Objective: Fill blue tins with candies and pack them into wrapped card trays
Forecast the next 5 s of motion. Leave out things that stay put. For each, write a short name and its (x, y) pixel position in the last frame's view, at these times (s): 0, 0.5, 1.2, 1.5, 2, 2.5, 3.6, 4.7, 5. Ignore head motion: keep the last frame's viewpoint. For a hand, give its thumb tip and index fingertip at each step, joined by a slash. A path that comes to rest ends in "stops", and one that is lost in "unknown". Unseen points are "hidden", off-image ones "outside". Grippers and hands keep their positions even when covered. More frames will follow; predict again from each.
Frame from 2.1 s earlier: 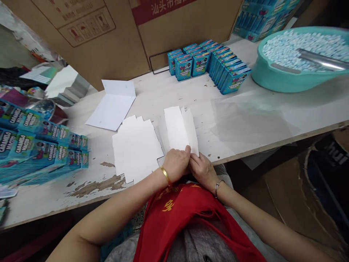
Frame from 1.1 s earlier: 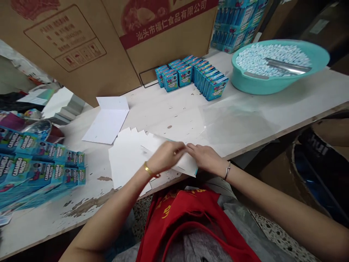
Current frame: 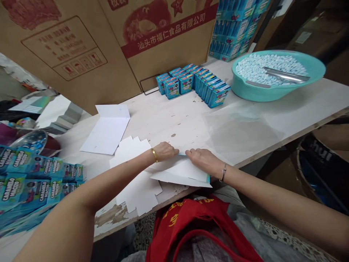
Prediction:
blue and white card tray: (181, 171) (184, 161) (182, 160) (183, 159) (184, 160) (180, 158) (189, 162) (185, 155) (185, 155)
left hand: (172, 153)/(172, 155) (172, 160)/(175, 148) (177, 177)/(176, 167) (175, 172)/(175, 170) (175, 169)/(177, 162) (177, 167)/(179, 167) (190, 190)/(182, 170) (187, 179)/(187, 175) (186, 171)/(185, 165)
right hand: (194, 156)/(190, 158) (195, 149)/(192, 150) (196, 171)/(190, 166) (192, 169)/(195, 168) (191, 168)/(197, 170) (193, 165)/(196, 163) (198, 195)/(200, 185) (202, 182)/(195, 178) (198, 178)/(193, 169)

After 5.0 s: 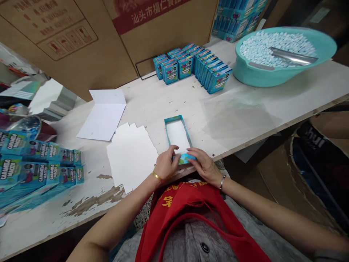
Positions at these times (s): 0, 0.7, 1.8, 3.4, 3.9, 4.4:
blue and white card tray: (178, 140) (174, 138) (206, 115) (187, 117) hidden hidden
bunch of blue candy tins: (218, 79) (218, 79) (216, 70) (176, 93) stops
bunch of blue candy tins: (206, 65) (206, 65) (206, 65) (206, 65) (202, 60) (195, 39)
left hand: (179, 155)/(179, 149) (182, 162)/(178, 164) (218, 78)/(221, 55) (210, 72)/(209, 46) (207, 67)/(208, 48) (198, 49)/(188, 9)
right hand: (190, 161)/(186, 153) (183, 158)/(180, 144) (217, 123)/(219, 110) (199, 121)/(197, 108) unknown

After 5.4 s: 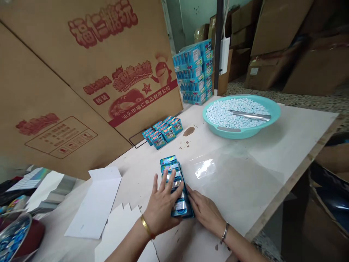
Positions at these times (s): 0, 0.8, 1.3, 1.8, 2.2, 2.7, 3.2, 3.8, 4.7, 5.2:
blue and white card tray: (178, 195) (177, 198) (177, 198) (177, 198) (177, 198) (177, 198) (184, 198) outside outside outside
bunch of blue candy tins: (171, 170) (171, 170) (171, 170) (171, 170) (171, 170) (171, 170) (173, 170) (131, 252) outside (174, 260)
bunch of blue candy tins: (179, 199) (175, 200) (175, 200) (175, 200) (175, 200) (175, 200) (184, 198) outside outside outside
clear plastic sleeve: (229, 182) (227, 181) (235, 187) (227, 193) (234, 197) (196, 201) (204, 185) (186, 217) (178, 220) (182, 221)
left hand: (181, 219)/(185, 183) (239, 234)/(237, 226) (223, 192)/(216, 200) (215, 189)/(210, 203) (224, 182)/(222, 184) (163, 185)/(165, 184) unknown
right hand: (191, 198)/(184, 185) (209, 170)/(205, 167) (223, 192)/(215, 183) (231, 186)/(229, 187) (240, 177)/(229, 174) (215, 184)/(212, 189) (191, 197)/(180, 189) (184, 237)/(170, 227) (190, 244)/(183, 245) (191, 237)/(179, 236)

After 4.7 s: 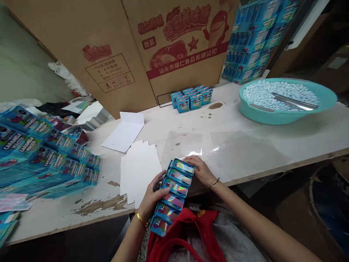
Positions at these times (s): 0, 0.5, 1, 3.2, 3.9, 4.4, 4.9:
blue and white card tray: (173, 202) (170, 193) (169, 192) (165, 196) (171, 187) (159, 139) (152, 124)
bunch of blue candy tins: (179, 177) (173, 169) (173, 168) (154, 177) (160, 175) (149, 133) (144, 121)
bunch of blue candy tins: (166, 213) (164, 202) (164, 201) (174, 199) (185, 186) (170, 134) (159, 117)
clear plastic sleeve: (183, 151) (186, 150) (182, 147) (161, 190) (171, 182) (159, 134) (152, 120)
left hand: (168, 188)/(166, 171) (162, 171)/(165, 167) (165, 155)/(164, 159) (178, 236)/(171, 238) (149, 167)/(143, 174) (140, 131)/(135, 138) (139, 119)/(137, 125)
right hand: (187, 164)/(182, 164) (188, 162)/(180, 159) (187, 157)/(188, 162) (191, 203)/(199, 213) (197, 189)/(202, 198) (177, 130)/(184, 134) (163, 112)/(168, 114)

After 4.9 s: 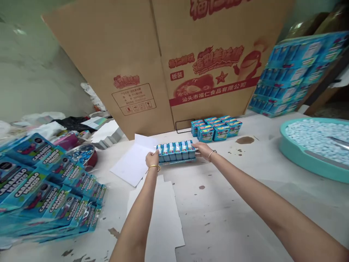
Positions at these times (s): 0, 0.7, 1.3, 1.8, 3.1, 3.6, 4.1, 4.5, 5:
blue and white card tray: (177, 156) (183, 165) stops
blue and white card tray: (159, 222) (164, 220) (186, 217) (205, 222) (213, 219) (211, 216) (203, 205) (201, 204) (188, 200)
clear plastic sleeve: (177, 151) (182, 158) stops
left hand: (160, 147)/(157, 153) outside outside outside outside outside unknown
right hand: (189, 142)/(194, 145) outside/(179, 237) outside outside unknown

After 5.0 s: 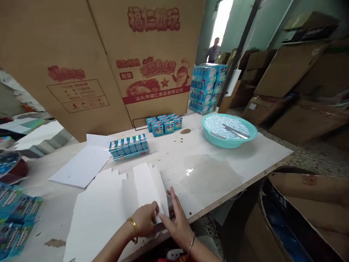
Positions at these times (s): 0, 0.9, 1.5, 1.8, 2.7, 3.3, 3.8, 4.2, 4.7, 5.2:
blue and white card tray: (146, 193) (163, 212) (164, 216) (164, 211) (163, 202) (166, 200) (165, 202) (160, 205) (166, 207) (168, 206)
left hand: (156, 230)/(161, 217) (156, 192)/(160, 192) (158, 194)/(159, 192) (158, 191)/(158, 192) (156, 213)/(157, 210) (155, 215)/(157, 209) (155, 210)/(159, 209) (148, 202)/(157, 193) (145, 231)/(150, 233) (151, 241)/(161, 240)
right hand: (165, 215)/(170, 190) (176, 204)/(172, 193) (178, 199)/(174, 199) (176, 194)/(174, 195) (175, 216)/(168, 207) (175, 212)/(178, 211) (173, 214)/(179, 214) (170, 214)/(161, 203) (170, 244)/(174, 233) (173, 253)/(177, 237)

